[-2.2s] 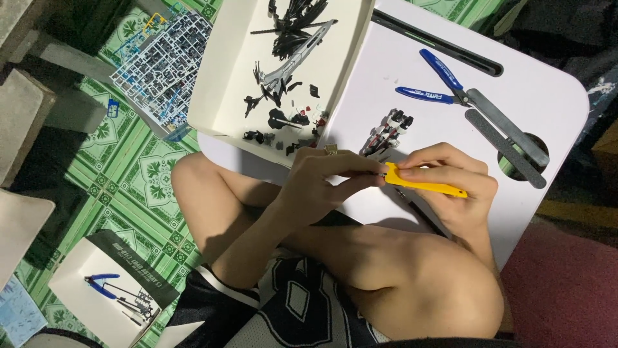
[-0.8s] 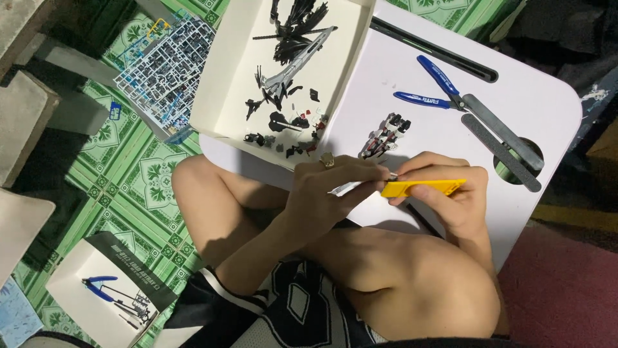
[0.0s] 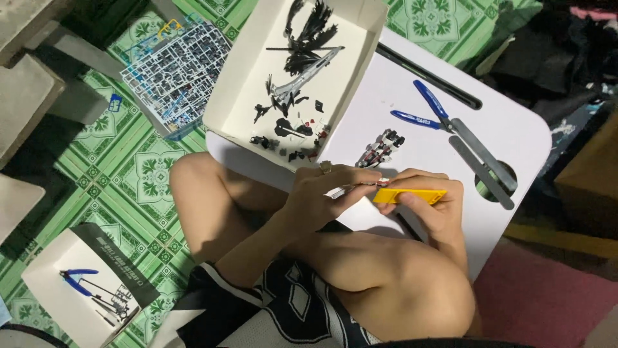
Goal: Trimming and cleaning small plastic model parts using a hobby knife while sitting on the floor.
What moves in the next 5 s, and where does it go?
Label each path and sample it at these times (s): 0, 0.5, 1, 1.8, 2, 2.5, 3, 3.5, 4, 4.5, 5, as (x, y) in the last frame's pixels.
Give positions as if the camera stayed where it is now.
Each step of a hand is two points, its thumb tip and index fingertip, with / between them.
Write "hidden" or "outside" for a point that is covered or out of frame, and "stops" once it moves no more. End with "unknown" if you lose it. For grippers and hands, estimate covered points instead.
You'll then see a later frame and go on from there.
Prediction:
yellow plastic part separator: (409, 196) (419, 176) (435, 178) (442, 188) (445, 187) (442, 185) (437, 182) stops
long white model part: (340, 190) (343, 178) (350, 177) (362, 185) (361, 186) hidden hidden hidden hidden hidden (360, 183)
small red and dark gray model part: (380, 182) (375, 171) (380, 164) (389, 179) (389, 180) (391, 180) (387, 177) (384, 178) (380, 177) (392, 171) (383, 174)
left hand: (371, 186)/(380, 180) (369, 178)/(373, 167) (379, 169)/(376, 155) (392, 183)/(391, 173) (391, 183)/(389, 174) (396, 184)/(397, 171) (392, 179)/(394, 170) (386, 179)/(390, 170) (386, 177)/(389, 167) (394, 174)/(402, 163) (391, 176)/(394, 167)
right hand: (396, 198)/(384, 194) (414, 178)/(407, 163) (407, 185)/(424, 158) (415, 192)/(425, 167) (419, 192)/(427, 167) (419, 190)/(422, 166) (411, 188)/(420, 162) (404, 186)/(412, 160) (403, 186)/(412, 162) (409, 183)/(416, 165) (404, 186)/(414, 163)

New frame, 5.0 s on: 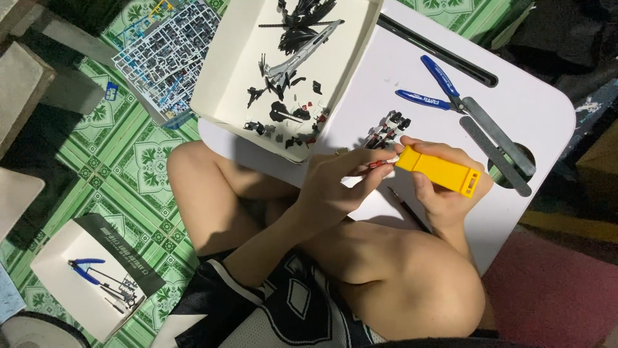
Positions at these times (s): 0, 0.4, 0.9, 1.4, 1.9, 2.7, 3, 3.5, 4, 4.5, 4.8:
long white model part: (357, 173) (356, 171) (353, 169) (351, 166) (351, 168) (351, 172) (348, 172) (343, 176) (341, 177) hidden hidden
small red and dark gray model part: (382, 162) (387, 162) (387, 158) (385, 149) (387, 159) (385, 160) (380, 165) (380, 164) (380, 162) (387, 159) (387, 156)
left hand: (391, 164)/(394, 154) (394, 163)/(399, 153) (393, 163)/(393, 147) (385, 155)/(392, 139) (386, 163)/(396, 147) (382, 166)/(387, 151) (382, 166)/(382, 158) (376, 166)/(383, 154) (377, 164)/(386, 152) (386, 163)/(392, 153) (383, 161)/(390, 147)
right hand: (407, 174)/(418, 149) (406, 171)/(419, 153) (420, 169)/(431, 140) (422, 148)/(397, 149) (398, 159)/(390, 159) (458, 171)/(413, 157) (414, 173)/(411, 163) (400, 173)/(401, 170) (400, 174)/(399, 169) (411, 168)/(408, 171) (405, 167)/(406, 169)

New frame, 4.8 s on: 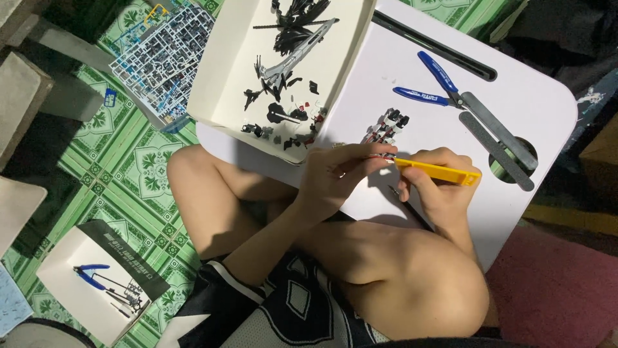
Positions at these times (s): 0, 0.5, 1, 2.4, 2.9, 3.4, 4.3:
yellow plastic part separator: (438, 172) (433, 171) (433, 168) (452, 150) (440, 140) (465, 124) (449, 150)
small red and dark gray model part: (385, 156) (380, 158) (382, 159) (335, 110) hidden hidden (337, 151)
left hand: (382, 161)/(388, 146) (379, 161)/(384, 150) (378, 166)/(386, 153) (329, 118)/(339, 108) (301, 107)/(307, 112) (318, 123)/(325, 124) (333, 159)/(342, 144)
right hand: (404, 166)/(405, 168) (388, 170)/(393, 173) (400, 169)/(400, 179) (436, 143)/(424, 147) (423, 129)/(423, 137) (443, 115)/(444, 130) (430, 143)/(418, 147)

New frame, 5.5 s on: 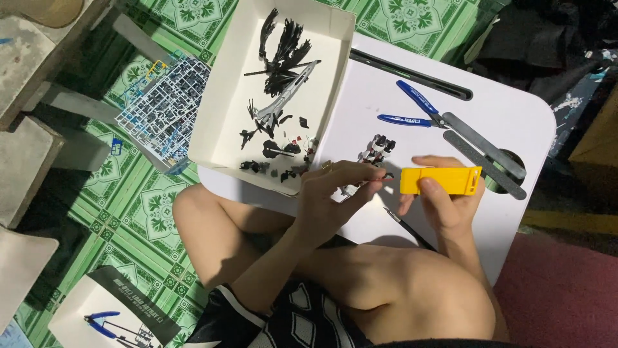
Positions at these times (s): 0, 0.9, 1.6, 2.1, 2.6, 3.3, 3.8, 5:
yellow plastic part separator: (440, 181) (431, 183) (425, 190) (419, 181) (420, 180) (426, 181) (426, 183) (415, 178)
small red and dark gray model part: (386, 176) (391, 181) (384, 188) (382, 185) (382, 179) (387, 182) (385, 182) (381, 180)
right hand: (416, 185)/(412, 165) (425, 190)/(408, 166) (403, 199)/(392, 181) (410, 185)/(391, 169) (414, 183)/(392, 164) (421, 190)/(403, 167) (419, 190)/(400, 169) (408, 179)/(388, 166)

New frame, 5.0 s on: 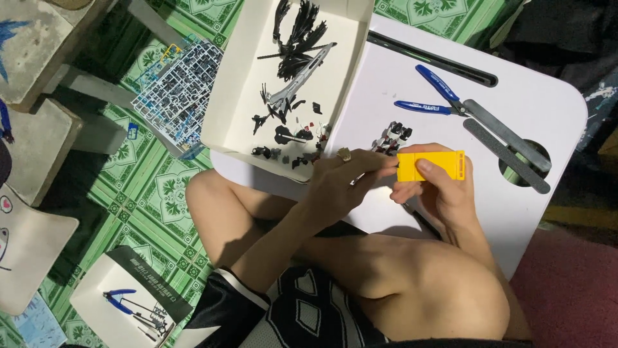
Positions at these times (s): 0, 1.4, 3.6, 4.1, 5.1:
yellow plastic part separator: (431, 166) (438, 177) (469, 169) (456, 169) (470, 167)
small red and dark gray model part: (395, 166) (392, 161) (459, 155) (421, 162) (424, 159)
left hand: (387, 166)/(391, 162) (391, 165)/(395, 155) outside (418, 166)/(422, 156) (410, 164)/(418, 154)
right hand: (424, 167)/(402, 153) (398, 165)/(396, 158) (459, 154)/(451, 156) (421, 160)/(410, 159) (454, 168)/(443, 141)

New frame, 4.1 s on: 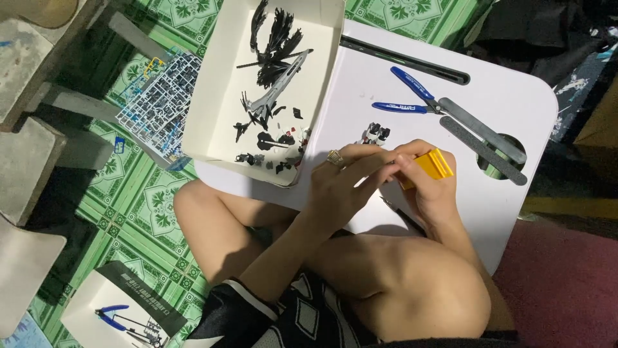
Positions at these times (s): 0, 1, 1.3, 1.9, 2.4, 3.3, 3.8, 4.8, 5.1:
yellow plastic part separator: (432, 165) (443, 163) (439, 170) (441, 180) (438, 179) (437, 174) (431, 175) (441, 198) (440, 201)
small red and dark gray model part: (396, 160) (399, 158) (396, 158) (394, 163) (393, 168) (391, 173) (378, 168) (390, 180) (391, 181)
left hand: (392, 164)/(395, 154) (386, 163)/(394, 152) (385, 160)/(393, 151) (384, 166)/(387, 155) (384, 167)/(387, 161) (390, 172)/(394, 168) (375, 171)/(377, 163) (384, 186)/(385, 174) (386, 190)/(385, 178)
right hand: (397, 158)/(388, 158) (427, 165)/(416, 139) (419, 183)/(410, 148) (413, 175)/(404, 162) (423, 175)/(402, 174) (392, 172)/(389, 169) (441, 170)/(392, 164) (397, 192)/(404, 176) (399, 193)/(404, 177)

